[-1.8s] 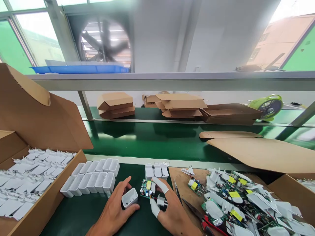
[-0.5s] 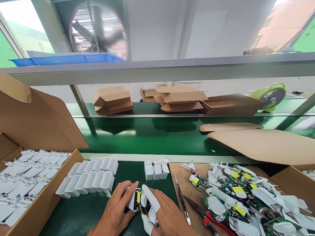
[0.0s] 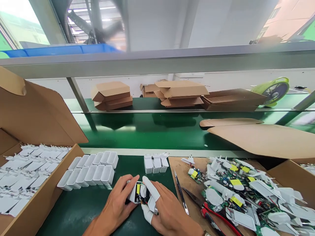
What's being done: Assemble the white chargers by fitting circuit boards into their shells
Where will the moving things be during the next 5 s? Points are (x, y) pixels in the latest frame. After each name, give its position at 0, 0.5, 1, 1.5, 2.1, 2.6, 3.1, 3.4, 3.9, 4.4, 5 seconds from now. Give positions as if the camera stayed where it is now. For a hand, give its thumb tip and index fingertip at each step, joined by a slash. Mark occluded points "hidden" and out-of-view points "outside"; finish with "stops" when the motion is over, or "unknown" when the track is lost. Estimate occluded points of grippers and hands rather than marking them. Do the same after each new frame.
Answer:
white charger shell: (134, 193) (133, 192) (133, 190) (133, 191) (137, 194) (139, 193) (138, 195) (140, 195) (143, 191) (142, 192) (139, 188)
green circuit board with white plug cap: (141, 192) (140, 192) (140, 191) (140, 191) (141, 194) (138, 193) (136, 193) (137, 192) (140, 185) stops
left hand: (134, 194)/(140, 176) (135, 194)/(139, 177) (131, 192)/(137, 175) (133, 192)/(137, 175) (139, 200)/(143, 179) (137, 195)/(139, 181) (134, 195)/(139, 186) (133, 182)/(134, 186) (139, 179)/(145, 180) (140, 174)/(142, 169) (127, 179)/(133, 171)
right hand: (153, 208)/(140, 184) (153, 207)/(142, 194) (152, 204)/(142, 179) (154, 206)/(142, 182) (147, 207)/(140, 184) (149, 200)/(137, 191) (149, 200)/(138, 191) (147, 201)/(138, 193) (158, 208)/(144, 195) (153, 204)/(140, 196) (155, 204)/(139, 194)

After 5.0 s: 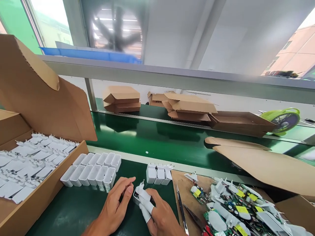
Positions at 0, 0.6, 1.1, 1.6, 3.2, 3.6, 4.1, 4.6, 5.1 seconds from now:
white charger shell: (139, 197) (142, 200) (141, 201) (140, 203) (139, 197) (146, 175) stops
white charger shell: (109, 178) (109, 178) (109, 178) (109, 178) (109, 178) (109, 178) (113, 178) (124, 181) (129, 190)
green circuit board with white plug cap: hidden (226, 167) (226, 167) (226, 167) (226, 167) (226, 167) (192, 159) (191, 151) (146, 218)
left hand: (130, 186)/(137, 179) (134, 196)/(137, 184) (141, 215)/(138, 183) (144, 214)/(136, 185) (139, 202)/(138, 198) (143, 183)/(147, 177) (115, 183)/(113, 181) (120, 192)/(129, 182) (129, 197)/(134, 177)
right hand: (154, 218)/(139, 203) (148, 209)/(141, 194) (144, 207)/(139, 196) (147, 199)/(137, 199) (154, 216)/(140, 196) (149, 222)/(138, 198) (186, 159)/(183, 152) (190, 150)/(185, 144) (142, 216)/(142, 209)

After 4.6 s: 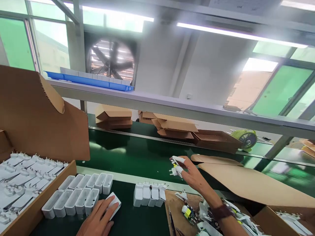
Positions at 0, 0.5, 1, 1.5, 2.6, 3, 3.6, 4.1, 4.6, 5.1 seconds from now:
white charger shell: (113, 205) (119, 214) (122, 221) (122, 222) (123, 224) (123, 224) (128, 225) (127, 226) (130, 221) (130, 221)
green circuit board with white plug cap: (176, 167) outside (143, 235) (139, 218) (135, 219) (136, 218) (131, 223) (125, 223) (130, 215) (135, 213)
left hand: (108, 218)/(118, 205) (119, 222)/(124, 199) outside/(126, 197) (122, 230)/(124, 199) (123, 232)/(127, 202) (123, 232)/(127, 201) (124, 232)/(126, 198) (123, 227)/(126, 213) (130, 208)/(121, 215) (112, 204)/(118, 205)
right hand: (176, 166)/(171, 160) outside/(132, 235) outside/(137, 217) outside/(138, 215) outside/(132, 212) outside/(132, 210) outside/(127, 218) (134, 235)/(123, 223) outside/(127, 233) (139, 230)/(128, 222)

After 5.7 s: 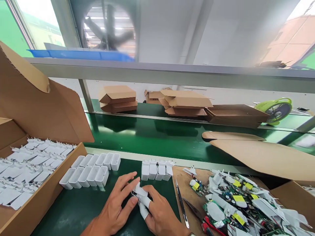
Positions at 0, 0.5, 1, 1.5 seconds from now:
left hand: (134, 195)/(139, 180) (131, 191)/(134, 185) (141, 210)/(136, 184) (141, 204)/(139, 183)
right hand: (148, 209)/(139, 204) (145, 204)/(135, 191) (144, 197)/(138, 192) (143, 197)/(138, 194)

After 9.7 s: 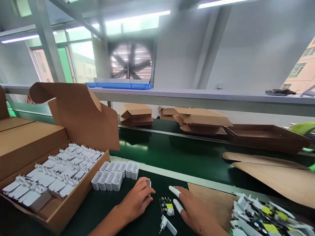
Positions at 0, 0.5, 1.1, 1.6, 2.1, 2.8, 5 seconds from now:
white charger shell: (149, 187) (151, 199) (146, 205) (149, 203) (151, 205) (150, 204) hidden
green circuit board with white plug cap: (167, 206) (162, 210) (166, 196) (159, 205) (158, 206) (158, 205) hidden
left hand: (150, 199)/(156, 194) (150, 212)/(149, 183) (150, 224)/(151, 190) (149, 207)/(154, 185) (149, 208)/(158, 192) (150, 208)/(157, 193) unknown
right hand: (182, 211)/(169, 200) (173, 229)/(163, 205) (174, 211)/(170, 190) (170, 227)/(160, 193) (169, 233)/(157, 199) (170, 230)/(161, 190) unknown

